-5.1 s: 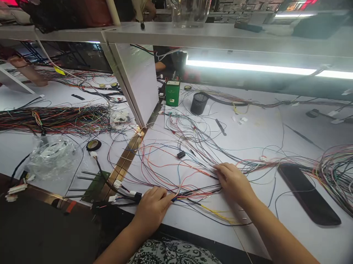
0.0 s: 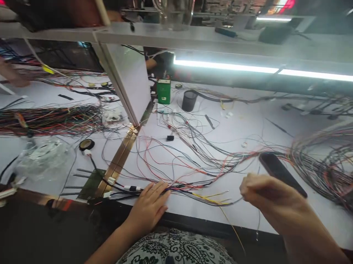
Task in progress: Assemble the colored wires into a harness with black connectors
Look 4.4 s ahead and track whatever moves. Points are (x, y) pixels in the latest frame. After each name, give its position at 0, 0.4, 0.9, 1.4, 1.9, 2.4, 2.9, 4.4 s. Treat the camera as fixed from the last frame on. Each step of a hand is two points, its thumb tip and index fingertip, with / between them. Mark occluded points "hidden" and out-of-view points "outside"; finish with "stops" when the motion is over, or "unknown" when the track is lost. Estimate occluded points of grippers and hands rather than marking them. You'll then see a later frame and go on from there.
multicolored wire harness: (176, 187) (185, 186) (186, 187) (179, 186) (176, 187) (180, 185) (176, 188) (188, 188)
left hand: (163, 204)/(171, 193) (176, 196)/(183, 193) (178, 196)/(185, 195) (168, 190)/(171, 192) (166, 193)/(170, 187) (168, 191)/(169, 189) (168, 193)/(169, 192) (184, 199)/(185, 202)
right hand: (246, 197)/(243, 192) (233, 219)/(235, 225) (238, 226)/(244, 235) (238, 209)/(245, 217) (200, 208)/(196, 203) (200, 204)/(198, 204) (200, 211)/(199, 216) (220, 207)/(218, 201)

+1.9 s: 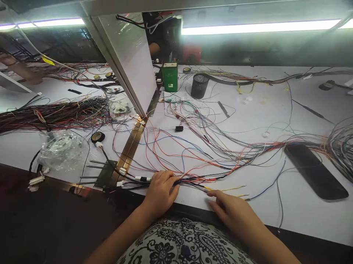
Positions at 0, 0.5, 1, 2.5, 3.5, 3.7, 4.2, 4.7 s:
multicolored wire harness: (186, 180) (190, 178) (186, 181) (199, 181) (202, 182) (203, 180) (204, 178) (204, 181)
left hand: (176, 185)/(179, 179) (178, 184)/(178, 181) (178, 185)/(178, 185) (195, 192)/(195, 195) (196, 189)/(198, 176) stops
right hand: (212, 201)/(207, 196) (212, 197)/(209, 197) (212, 205)/(211, 210) (235, 201)/(231, 195) (232, 171)/(226, 169) (216, 159)/(214, 158) (245, 158)/(242, 162) (220, 173)/(227, 178)

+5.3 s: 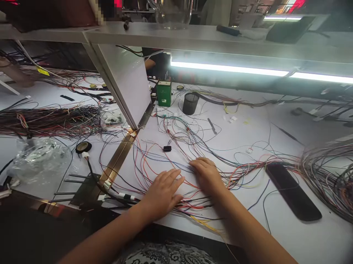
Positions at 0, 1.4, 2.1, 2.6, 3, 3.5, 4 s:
thin white wires: hidden (154, 169) (165, 170) (160, 163) (155, 161) (146, 174) (138, 179)
left hand: (181, 197)/(185, 180) (72, 146)/(71, 144) (189, 170)/(189, 175) (184, 172)/(182, 174) (122, 149)/(122, 148) (98, 157)/(101, 154) (50, 154)/(56, 151)
right hand: (197, 168)/(189, 164) (195, 173)/(193, 173) (198, 176)/(195, 176) (189, 174)/(188, 175) (193, 171)/(192, 174) (195, 169)/(194, 172) (194, 182)/(196, 182)

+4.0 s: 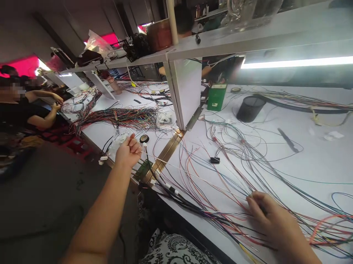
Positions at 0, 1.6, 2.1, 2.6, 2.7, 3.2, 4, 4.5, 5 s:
thin white wires: (185, 175) (164, 171) (174, 176) (191, 178) (192, 176) (186, 171) (183, 167) (181, 175) hidden
right hand: (248, 202)/(250, 202) (247, 206)/(241, 197) (246, 205)/(242, 199) (247, 204)/(241, 200) (247, 204)/(241, 201) (248, 203)/(244, 204) (247, 204)/(244, 205) (245, 208)/(243, 204) (247, 211)/(251, 203)

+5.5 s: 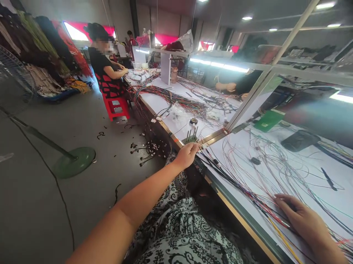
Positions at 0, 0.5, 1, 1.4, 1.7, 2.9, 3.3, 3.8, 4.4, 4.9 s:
multicolored wire harness: (260, 203) (260, 203) (260, 203) (260, 203) (259, 198) (253, 187) (254, 187) (256, 191) (255, 192) (259, 194)
right hand: (275, 199)/(276, 199) (276, 195)/(273, 195) (281, 197)/(273, 195) (290, 200)/(284, 191) (288, 197)/(283, 190) (282, 195)/(277, 191) (286, 196)/(279, 193) (334, 219)/(324, 207) outside (327, 260)/(317, 255)

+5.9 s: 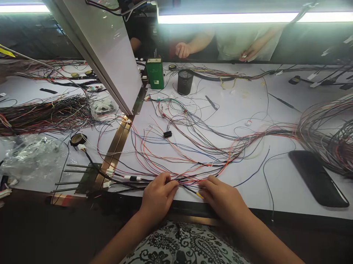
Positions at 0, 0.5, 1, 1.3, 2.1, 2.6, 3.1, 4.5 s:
multicolored wire harness: (186, 180) (181, 180) (176, 181) stops
thin black wire: hidden (175, 206) (149, 175) (134, 158) (135, 161) (146, 171) (166, 190) (148, 184)
left hand: (174, 187)/(178, 185) (169, 182)/(174, 177) (135, 166)/(153, 172) (143, 168)/(155, 173) (158, 178)/(161, 179) (157, 192)/(164, 193) (161, 208)/(170, 211) (146, 181)/(158, 176)
right hand: (203, 190)/(203, 190) (216, 205)/(207, 203) (276, 166)/(285, 155) (292, 180)/(294, 175) (254, 191)/(246, 169) (204, 185)/(194, 176) (177, 176)/(167, 178) (152, 192)/(159, 210)

